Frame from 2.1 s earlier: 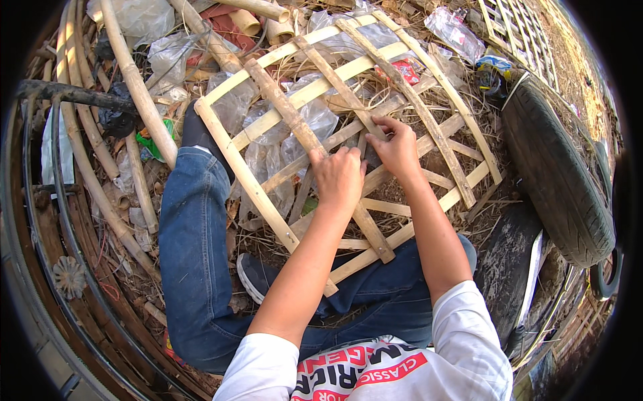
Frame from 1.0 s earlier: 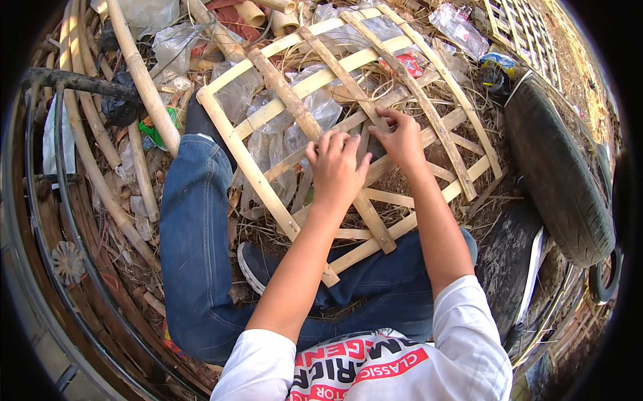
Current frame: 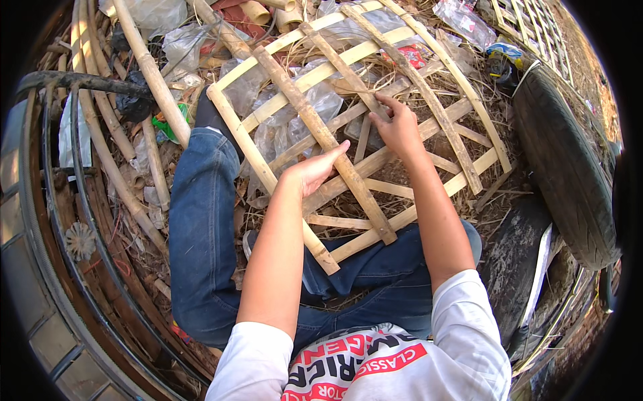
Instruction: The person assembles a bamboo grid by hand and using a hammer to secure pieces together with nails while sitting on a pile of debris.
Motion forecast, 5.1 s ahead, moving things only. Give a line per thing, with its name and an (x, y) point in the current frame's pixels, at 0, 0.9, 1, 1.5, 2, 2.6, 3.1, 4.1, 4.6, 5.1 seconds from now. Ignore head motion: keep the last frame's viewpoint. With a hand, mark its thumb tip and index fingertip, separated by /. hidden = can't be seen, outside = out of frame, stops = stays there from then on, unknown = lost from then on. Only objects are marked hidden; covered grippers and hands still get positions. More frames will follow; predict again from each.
left hand: (350, 142)/(336, 156) (342, 136)/(328, 152) (348, 138)/(328, 156) (357, 172)/(342, 170) (360, 180)/(354, 170) (362, 181)/(355, 170) (361, 180)/(354, 172) (364, 180)/(360, 179) stops

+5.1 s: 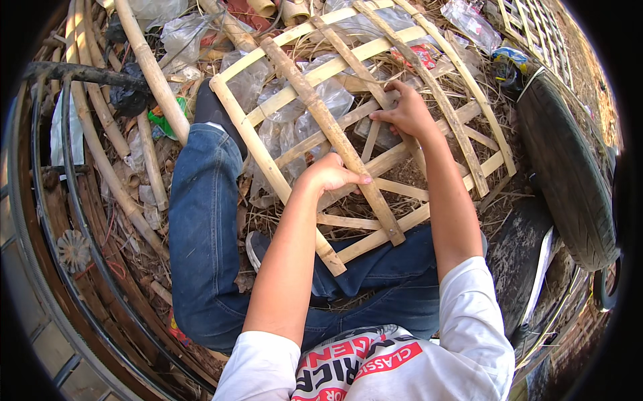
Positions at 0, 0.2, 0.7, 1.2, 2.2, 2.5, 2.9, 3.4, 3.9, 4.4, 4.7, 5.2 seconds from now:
right hand: (373, 117)/(385, 93) (374, 116)/(386, 93) (383, 97)/(387, 94) (381, 85)/(385, 89) (382, 88)/(383, 90) (383, 87)/(384, 89) (382, 88)/(381, 89) (383, 87)/(386, 90) (383, 89)/(387, 91) (384, 93)/(406, 80) (385, 93)/(409, 79) (384, 92)/(388, 88)

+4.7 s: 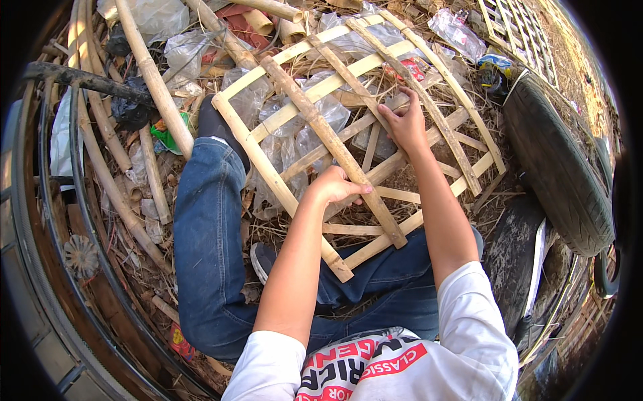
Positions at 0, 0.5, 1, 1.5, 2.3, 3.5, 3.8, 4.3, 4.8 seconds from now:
hammer with pale handle: hidden hidden hidden hidden hidden (488, 293) (488, 293) (488, 293) (473, 286)
left hand: (372, 191)/(368, 187) (371, 190)/(366, 187) (368, 190)/(364, 187) (369, 189)/(364, 186) (353, 197)/(323, 172) (311, 240)/(294, 226) (305, 243)/(289, 228) (309, 241)/(293, 225) (401, 289)/(397, 273)
right hand: (379, 106)/(401, 92) (378, 106)/(381, 102) (376, 104)/(376, 105) (368, 110)/(378, 108) outside unknown

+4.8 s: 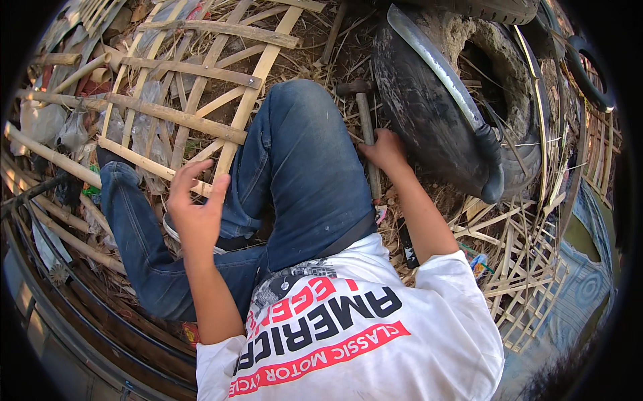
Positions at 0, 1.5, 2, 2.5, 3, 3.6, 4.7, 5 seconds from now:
hammer with pale handle: (367, 130) (525, 156) (521, 156) (471, 158) (443, 138) (117, 105) (128, 48) (126, 46)
left hand: (223, 176)/(208, 165) (370, 168)/(371, 168) (373, 173)/(375, 174) (388, 177)/(390, 177) (391, 171)/(387, 163) (232, 155)/(222, 142) (172, 66)/(170, 66) (178, 65)/(174, 65)
right hand: (361, 146)/(375, 136) (456, 186)/(461, 164) (458, 189)/(463, 167) (463, 187)/(471, 164) (453, 187)/(454, 155) (232, 142)/(246, 107) (208, 79)/(220, 57) (209, 82)/(220, 58)

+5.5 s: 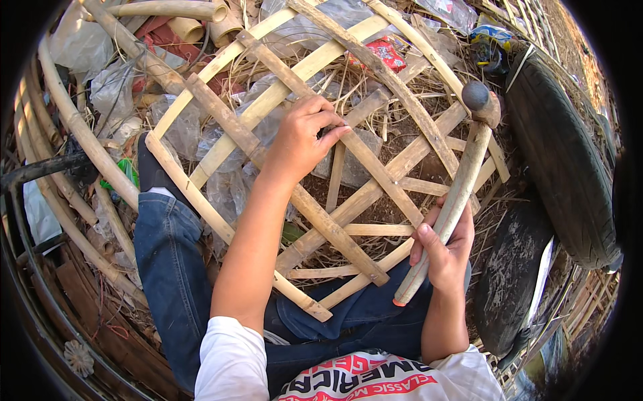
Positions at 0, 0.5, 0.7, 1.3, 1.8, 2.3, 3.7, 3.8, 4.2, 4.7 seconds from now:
hammer with pale handle: (460, 188) (430, 161) (405, 155) (397, 160) (402, 158) (412, 157) (412, 165) (405, 170) (419, 165) (372, 132)
left hand: (347, 131)/(339, 123) (347, 130)/(338, 123) (347, 130)/(337, 125) (346, 132)/(334, 122) (346, 128)/(333, 123) (346, 127)/(334, 125) (342, 130)/(334, 123) (340, 127)/(333, 120) (299, 158)/(292, 158) (314, 179)/(302, 146)
right hand: (419, 223)/(439, 196) (419, 219)/(443, 175) (410, 213)/(428, 162) (405, 216)/(413, 171) (408, 217)/(415, 171) (408, 215)/(428, 175) (391, 193)/(399, 162) (379, 201)/(395, 176) (391, 192)/(411, 167) (364, 156)/(375, 122)

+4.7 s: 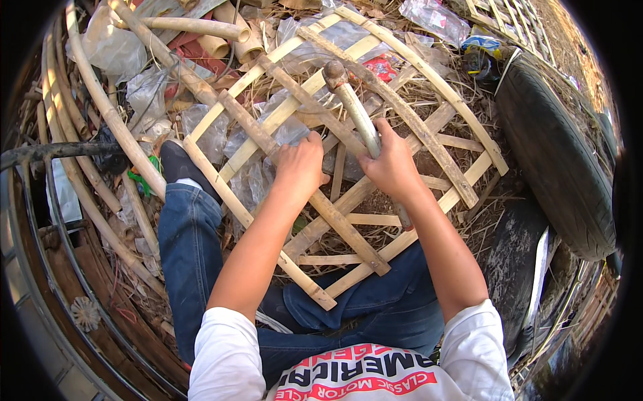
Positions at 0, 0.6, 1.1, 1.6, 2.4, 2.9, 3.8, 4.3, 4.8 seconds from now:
hammer with pale handle: (369, 135) (371, 139) (377, 136) stops
small metal nail: hidden hidden hidden hidden (338, 151) (320, 168) (286, 201) hidden hidden
left hand: (321, 178)/(311, 149) (323, 172)/(311, 145) (322, 171)/(315, 147) (331, 171)/(316, 145) (343, 179)/(328, 164) (339, 181)/(331, 168) (305, 210)/(294, 209) (325, 199)/(308, 198) (328, 203)/(314, 194)
right hand: (362, 155)/(371, 126) (360, 156)/(372, 129) (364, 152)/(376, 126) (363, 150)/(378, 122) (365, 150)/(380, 122) (365, 149)/(380, 124) (361, 151)/(379, 124) (361, 149)/(382, 123) (362, 141)/(380, 121)

